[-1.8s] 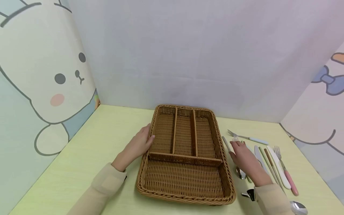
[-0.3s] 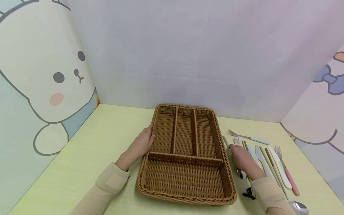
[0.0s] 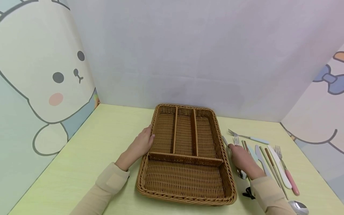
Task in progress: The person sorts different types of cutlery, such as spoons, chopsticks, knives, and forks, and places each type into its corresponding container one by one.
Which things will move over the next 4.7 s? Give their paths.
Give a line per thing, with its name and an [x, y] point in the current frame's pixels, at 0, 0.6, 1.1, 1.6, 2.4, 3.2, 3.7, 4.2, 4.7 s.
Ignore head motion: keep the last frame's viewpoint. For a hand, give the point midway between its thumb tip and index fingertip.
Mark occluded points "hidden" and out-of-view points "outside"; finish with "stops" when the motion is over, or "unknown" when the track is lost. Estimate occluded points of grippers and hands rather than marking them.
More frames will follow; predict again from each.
small silver spoon: [233, 156] [234, 152] [236, 145] [229, 138] [215, 137] [214, 141] [212, 142] [209, 142] [207, 142]
right hand: [232, 152] [236, 147] [237, 139] [229, 132] [212, 132] [212, 140] [213, 143] [211, 146] [206, 147]

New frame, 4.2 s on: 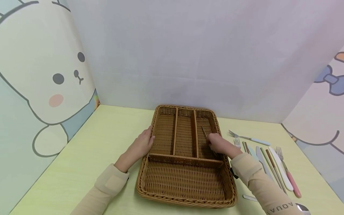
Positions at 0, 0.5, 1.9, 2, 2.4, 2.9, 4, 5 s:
right hand: [211, 148] [207, 149] [231, 139] [233, 140] [239, 150] [242, 154] [242, 154] [238, 147]

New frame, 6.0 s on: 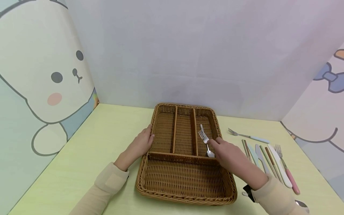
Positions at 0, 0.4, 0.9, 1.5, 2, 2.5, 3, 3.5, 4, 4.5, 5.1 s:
fork with pale green handle: [218, 155] [208, 162] [196, 174] [194, 186] stops
right hand: [214, 149] [203, 160] [190, 176] [184, 190] [183, 189] [184, 191] [189, 188] [197, 178] [211, 159] [230, 148] [245, 154]

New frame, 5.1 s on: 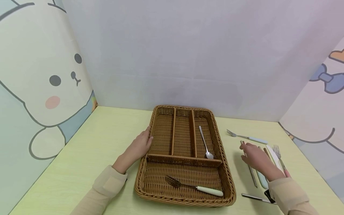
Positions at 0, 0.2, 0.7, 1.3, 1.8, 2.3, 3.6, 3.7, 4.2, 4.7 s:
green-topped metal chopstick: [248, 162] [248, 162] [247, 161] [245, 162] [245, 162] [244, 161] [233, 145] [230, 144] [219, 140] [209, 144]
right hand: [243, 155] [246, 157] [247, 157] [245, 157] [247, 159] [245, 157] [228, 136] [225, 136] [211, 139] [201, 142]

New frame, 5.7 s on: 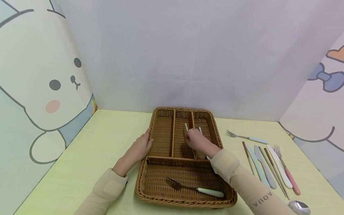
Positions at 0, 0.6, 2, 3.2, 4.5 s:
right hand: [187, 142] [185, 142] [184, 137] [229, 137] [251, 156]

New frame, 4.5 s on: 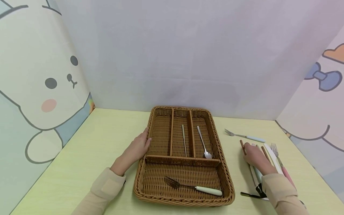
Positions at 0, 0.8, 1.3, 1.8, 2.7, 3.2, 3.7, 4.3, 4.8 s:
brown-topped metal chopstick: [248, 161] [246, 158] [243, 155] [239, 150] [219, 142] [210, 139] [196, 141] [189, 139] [188, 137]
right hand: [249, 154] [245, 151] [241, 146] [236, 140] [213, 133] [204, 135] [191, 136] [185, 137] [184, 135]

